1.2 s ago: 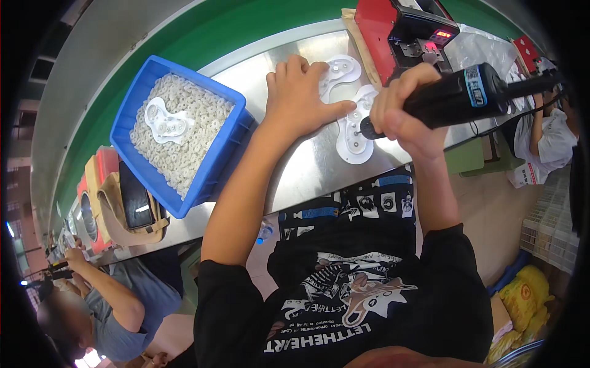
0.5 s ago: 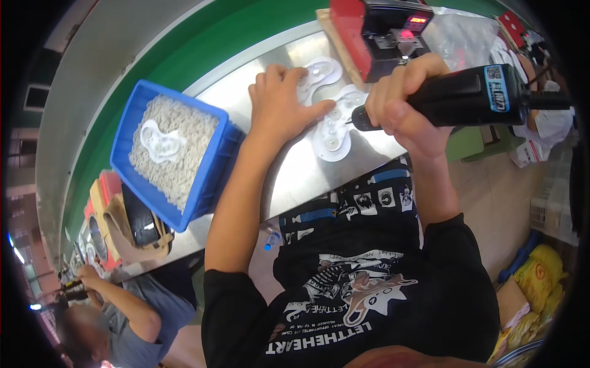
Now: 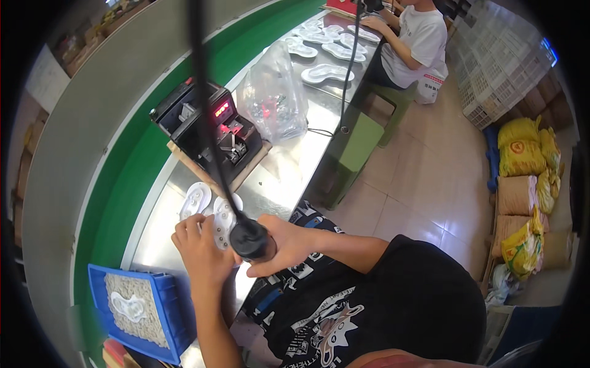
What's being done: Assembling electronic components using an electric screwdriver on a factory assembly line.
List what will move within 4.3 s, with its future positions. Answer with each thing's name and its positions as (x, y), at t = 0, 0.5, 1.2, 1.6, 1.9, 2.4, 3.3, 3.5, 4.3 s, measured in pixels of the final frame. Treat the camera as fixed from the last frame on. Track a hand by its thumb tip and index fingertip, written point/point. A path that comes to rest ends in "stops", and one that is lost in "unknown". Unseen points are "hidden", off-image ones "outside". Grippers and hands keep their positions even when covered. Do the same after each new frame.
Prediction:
black electric screwdriver: (251, 239) (292, 178) (293, 176) (299, 169) (301, 167) (300, 165) (333, 154) (329, 152) (327, 154)
white curved plastic plate with gears: (226, 219) (215, 229) (109, 209) stops
white curved plastic plate with gears: (195, 203) (195, 203) (193, 212) (219, 238) stops
left hand: (227, 238)/(211, 220) (214, 253)/(197, 241) (199, 233)/(184, 218) (170, 244)/(161, 234) (126, 288)/(118, 284) (138, 291)/(134, 287) (138, 285)/(134, 280) (130, 289)/(126, 284) (103, 203)/(106, 205)
right hand: (249, 273)/(242, 257) (275, 216)/(275, 199) (280, 215)/(277, 195) (284, 207)/(283, 187) (286, 204)/(284, 184) (285, 204)/(283, 183) (307, 188)/(308, 168) stops

